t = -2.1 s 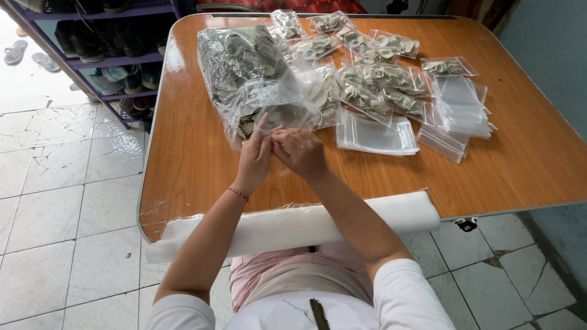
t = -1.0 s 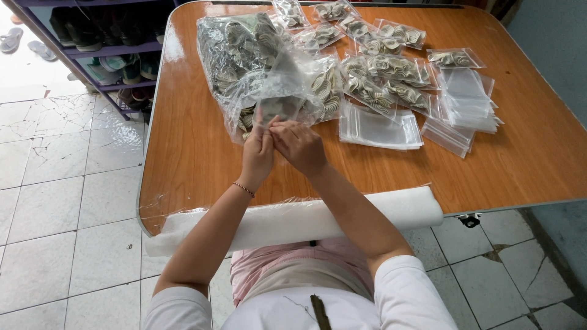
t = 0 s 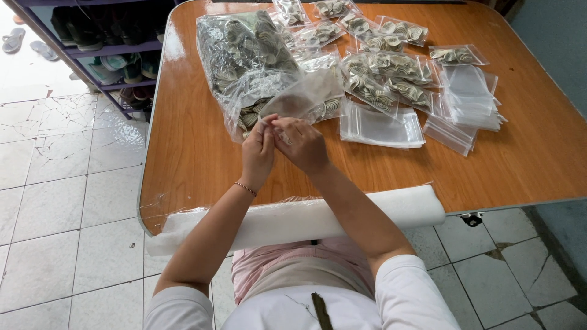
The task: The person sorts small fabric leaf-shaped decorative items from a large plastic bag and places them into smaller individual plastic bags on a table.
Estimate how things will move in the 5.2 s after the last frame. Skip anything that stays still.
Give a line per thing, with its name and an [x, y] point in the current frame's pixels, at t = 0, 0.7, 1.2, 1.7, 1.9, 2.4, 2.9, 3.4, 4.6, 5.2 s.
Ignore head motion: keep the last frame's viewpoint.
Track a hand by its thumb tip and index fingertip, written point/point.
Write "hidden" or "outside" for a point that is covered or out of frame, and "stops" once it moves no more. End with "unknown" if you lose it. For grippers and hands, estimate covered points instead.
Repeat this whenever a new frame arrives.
small clear zip bag: [301, 97] [300, 97] [282, 83] [279, 89] [284, 91] [280, 89] [264, 85] [271, 88] [227, 74] [225, 82]
left hand: [269, 130]/[277, 116] [269, 132]/[275, 114] [273, 131]/[266, 107] [269, 135]/[266, 109] [269, 135]/[265, 108] [270, 131]/[263, 107] [266, 136]/[262, 112] [273, 134]/[266, 108] [254, 118]/[244, 95] [259, 124]/[246, 99]
right hand: [275, 131]/[275, 125] [274, 132]/[280, 134] [273, 131]/[278, 129] [272, 131]/[276, 132] [275, 130]/[280, 130] [273, 132]/[272, 127] [273, 130]/[273, 125] [280, 128]/[275, 114] [262, 149]/[261, 129] [265, 136]/[260, 119]

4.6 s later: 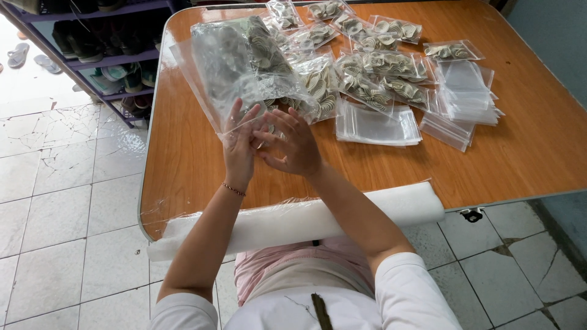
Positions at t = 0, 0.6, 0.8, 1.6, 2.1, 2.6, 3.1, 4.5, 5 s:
small clear zip bag: [218, 81] [218, 89] [224, 89] [253, 79] [237, 90] [229, 101] [233, 94] [266, 96] [266, 98]
left hand: [247, 122]/[237, 101] [253, 128]/[239, 104] [263, 132]/[239, 103] [256, 127]/[250, 105] [269, 132]/[234, 109] [273, 134]/[268, 118] [267, 131]/[267, 123] [260, 124]/[261, 122] [263, 126]/[263, 123]
right hand: [256, 153]/[254, 133] [260, 140]/[254, 123] [265, 136]/[260, 119] [270, 131]/[268, 118] [283, 122]/[282, 118] [283, 125]/[283, 121] [281, 122]/[281, 119] [276, 126]/[275, 122] [275, 127]/[275, 121]

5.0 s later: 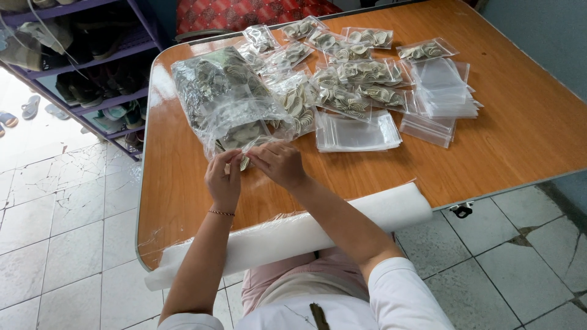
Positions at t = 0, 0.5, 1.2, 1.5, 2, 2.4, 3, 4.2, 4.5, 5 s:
small clear zip bag: [238, 128] [236, 126] [234, 123] [243, 115] [246, 122] [264, 131] [261, 125] [258, 130] stops
left hand: [240, 155]/[239, 152] [238, 156]/[238, 154] [238, 154]/[229, 147] [222, 145]/[192, 134] [207, 148]/[192, 127] [219, 142]/[219, 133] [231, 145]/[225, 131] [231, 148]/[226, 138] [233, 146]/[230, 146] [222, 142]/[218, 140]
right hand: [251, 154]/[249, 150] [249, 155]/[252, 153] [254, 154]/[252, 151] [259, 147]/[264, 145] [275, 139]/[285, 134] [292, 126]/[296, 128] [296, 111]/[298, 116] [291, 115]/[297, 121] [289, 116]/[296, 123] [290, 114]/[292, 123]

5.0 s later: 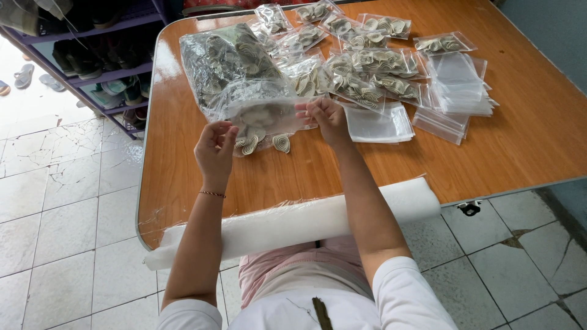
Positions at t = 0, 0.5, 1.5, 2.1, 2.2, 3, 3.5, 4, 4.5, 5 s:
small clear zip bag: [268, 117] [269, 119] [263, 122] [258, 129] [257, 133] [233, 157] [230, 158] [223, 153] stops
spiral-striped leaf-shaped piece: [281, 142] [281, 142] [281, 142] [281, 142] [281, 142] [281, 142] [281, 142] [281, 142] [277, 152] [279, 122]
left hand: [233, 128]/[228, 126] [235, 127]/[235, 128] [235, 130]/[233, 130] [219, 125]/[206, 126] [226, 126]/[194, 110] [279, 167]/[263, 121] [277, 157]/[259, 119] [271, 153]/[246, 115] [272, 153]/[244, 110] [270, 157]/[245, 110]
right hand: [306, 103]/[307, 113] [311, 102]/[304, 109] [311, 106]/[305, 103] [302, 110]/[293, 106] [296, 114]/[285, 113] [273, 135]/[263, 132] [271, 135]/[262, 126] [282, 142]/[280, 128] [282, 154]/[275, 142] [286, 120]/[287, 115]

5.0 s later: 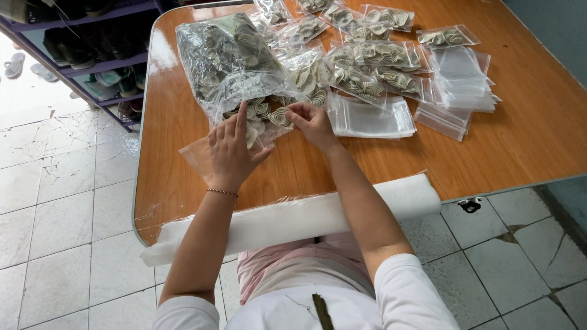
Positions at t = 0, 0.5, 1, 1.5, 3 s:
spiral-striped leaf-shaped piece: hidden hidden [250, 140] [280, 112] hidden
left hand: [270, 153]/[244, 103] [274, 149]/[239, 102] [250, 131]/[199, 97] [271, 145]/[220, 98] [232, 126]/[188, 100]
right hand: [286, 114]/[287, 108] [279, 119]/[271, 115] [258, 150]/[253, 141] [280, 118]/[288, 114] [271, 137]/[267, 126]

